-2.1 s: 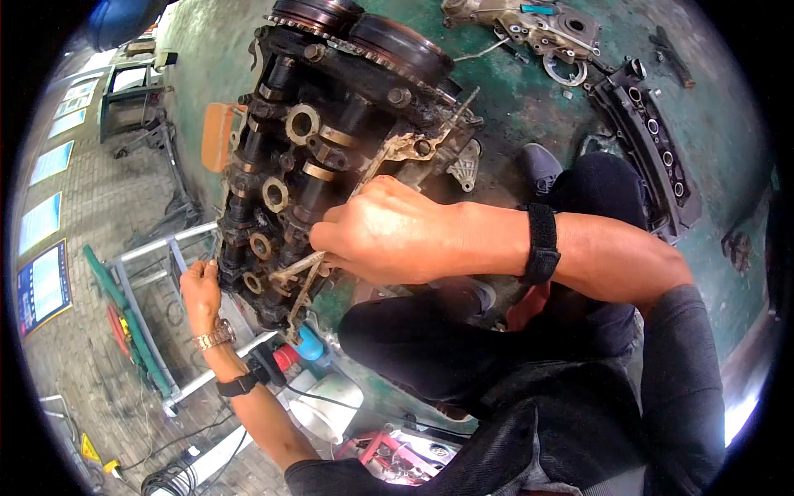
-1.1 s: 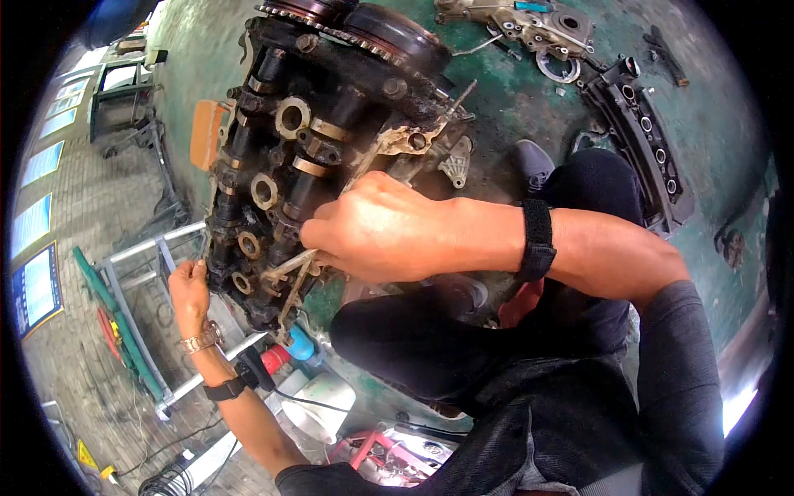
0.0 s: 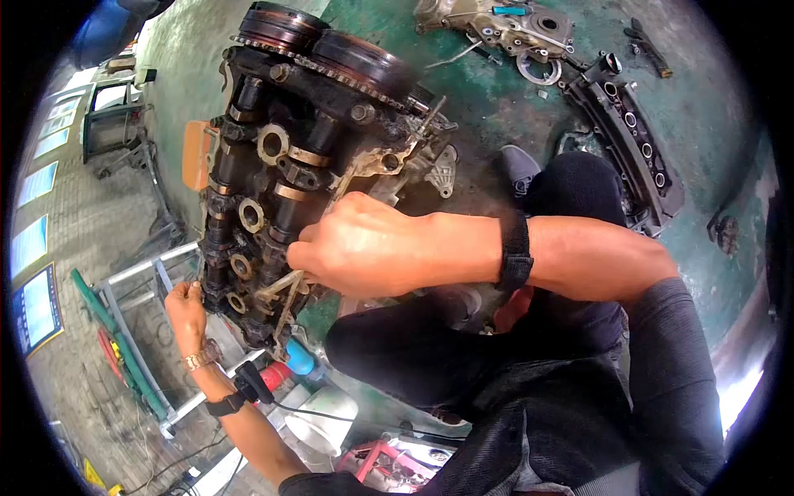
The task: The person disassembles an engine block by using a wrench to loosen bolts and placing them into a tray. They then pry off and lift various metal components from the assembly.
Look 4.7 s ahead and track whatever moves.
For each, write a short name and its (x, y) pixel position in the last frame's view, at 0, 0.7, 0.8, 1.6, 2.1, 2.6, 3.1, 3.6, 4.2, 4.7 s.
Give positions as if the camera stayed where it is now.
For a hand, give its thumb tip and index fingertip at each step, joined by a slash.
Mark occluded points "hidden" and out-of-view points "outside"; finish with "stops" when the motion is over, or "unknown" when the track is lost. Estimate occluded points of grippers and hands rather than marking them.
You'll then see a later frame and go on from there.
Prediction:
silver open-end wrench: (285, 281) (285, 286) (285, 286) (286, 285) (285, 288) (221, 317) (214, 309) (212, 312) (202, 291) (180, 268)
left hand: (195, 280)/(195, 292) (197, 285)/(196, 287) (197, 284)/(196, 287) (196, 282)/(194, 285) (196, 284)/(195, 289) (192, 293)/(197, 286) (199, 300)/(198, 285) stops
right hand: (323, 270)/(332, 257) (323, 275)/(332, 261) (327, 274)/(330, 260) (323, 273)/(331, 260) (319, 279)/(328, 264) (248, 322)/(236, 303) (228, 313)/(215, 298) (226, 324)/(219, 304) (210, 288)/(203, 276) (183, 258)/(184, 252)

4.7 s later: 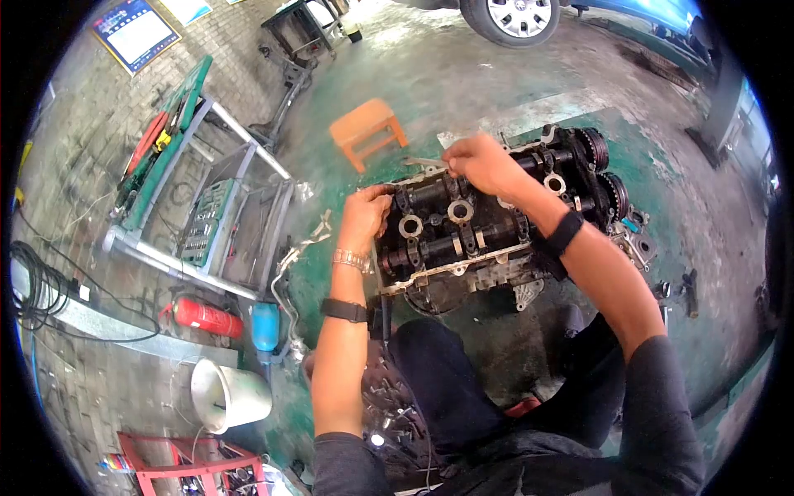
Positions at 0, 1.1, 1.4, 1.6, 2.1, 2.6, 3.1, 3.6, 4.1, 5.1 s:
silver open-end wrench: (431, 162) (422, 184) (432, 178) (425, 192) (410, 209) (415, 196) (419, 185) (436, 185) (415, 205) (488, 197)
right hand: (453, 162)/(446, 160) (450, 183)/(443, 171) (453, 183)/(443, 172) (444, 201)/(439, 193) (415, 220)/(418, 221) (419, 214)/(418, 218) (445, 183)/(431, 177) (454, 193)/(446, 184) (421, 218)/(417, 207) (518, 209)/(504, 198)

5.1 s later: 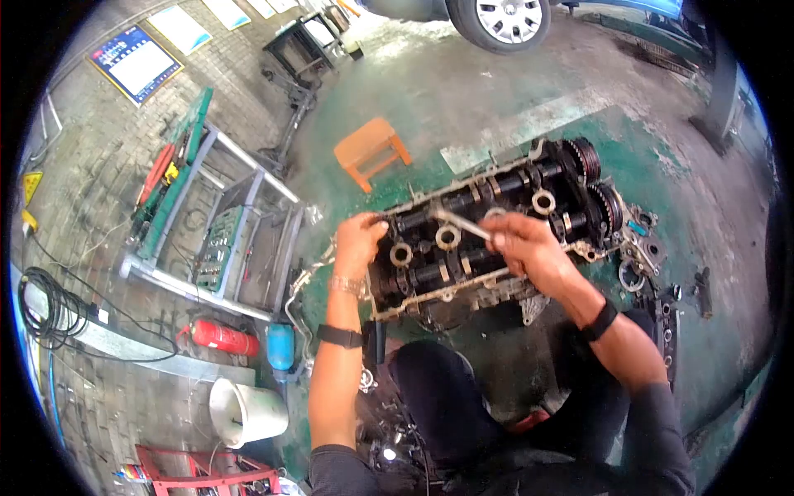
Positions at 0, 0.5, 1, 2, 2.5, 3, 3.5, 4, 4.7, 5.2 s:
silver open-end wrench: (466, 226) (492, 257) (508, 251) (527, 242) (524, 244) (511, 247) (507, 248) (506, 247) (504, 246) (496, 254)
left hand: (385, 221)/(383, 217) (384, 216)/(380, 211) (385, 216)/(378, 212) (380, 214)/(369, 217) (401, 211)/(389, 206) (410, 211)/(392, 211) (411, 209)/(392, 211) (384, 216)/(374, 214) (376, 217)/(367, 218) (384, 215)/(373, 218)
right hand: (497, 236)/(485, 225) (520, 265)/(508, 259) (532, 261)/(523, 253) (541, 257)/(535, 246) (537, 257)/(535, 246) (527, 264)/(522, 252) (526, 261)/(521, 250) (528, 261)/(521, 250) (531, 258)/(522, 246) (522, 264)/(514, 254)

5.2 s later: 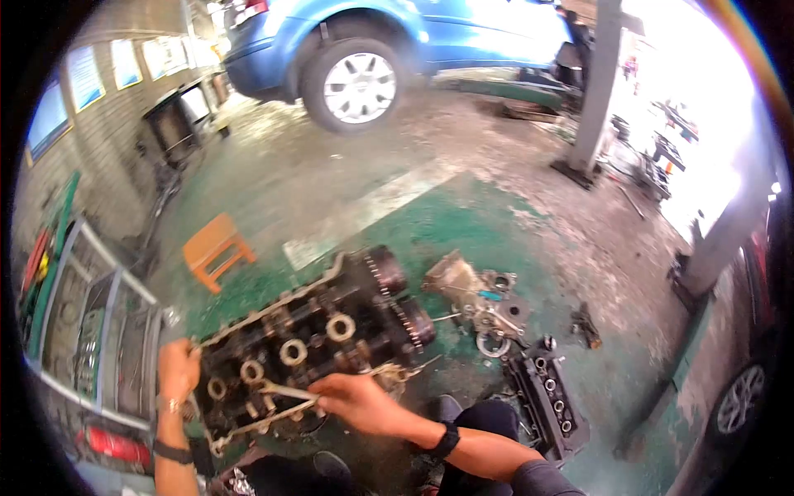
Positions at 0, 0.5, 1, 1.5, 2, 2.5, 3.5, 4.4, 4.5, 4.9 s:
silver open-end wrench: (290, 392) (276, 376) (213, 369) (203, 377) (200, 371) (217, 334) (208, 371) (198, 379) (197, 379) (199, 371)
right hand: (318, 399)/(312, 387) (304, 393)/(290, 375) (234, 390)/(226, 368) (217, 396)/(212, 374) (215, 390)/(209, 371) (224, 325)/(221, 313) (222, 379)/(221, 370) (211, 399)/(209, 379) (206, 400)/(207, 387) (216, 390)/(217, 386)

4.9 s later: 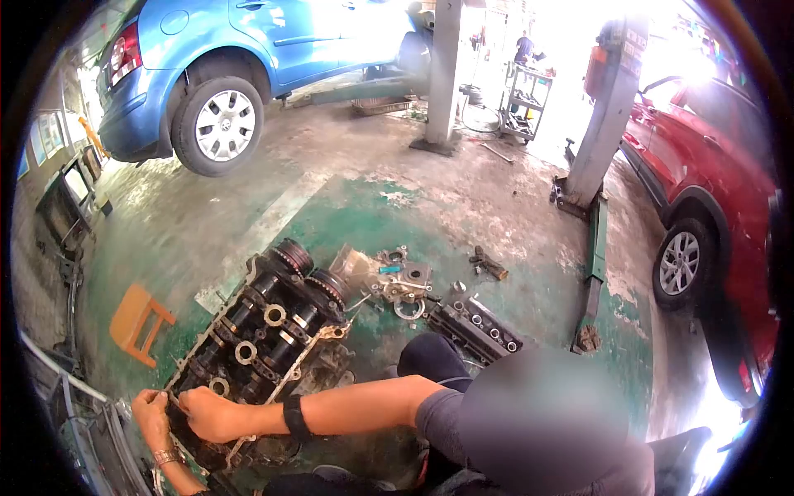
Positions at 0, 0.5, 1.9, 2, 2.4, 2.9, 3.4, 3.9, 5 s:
silver open-end wrench: (176, 403) (175, 378) (271, 335) (275, 333) (288, 330) (283, 335) (278, 337) (286, 345) hidden
left hand: (162, 391)/(162, 396) (163, 392)/(160, 396) (162, 388)/(155, 393) (162, 387)/(155, 394) (154, 388)/(147, 396) (154, 385)/(144, 390) (153, 386)/(142, 387) outside outside
right hand: (197, 415)/(196, 412) (199, 362)/(191, 361) (295, 342)/(289, 332) (298, 340)/(292, 330) (304, 335)/(298, 333) (300, 344)/(295, 341) (297, 349)/(293, 343) (298, 349)/(283, 339) (299, 317)/(292, 308)

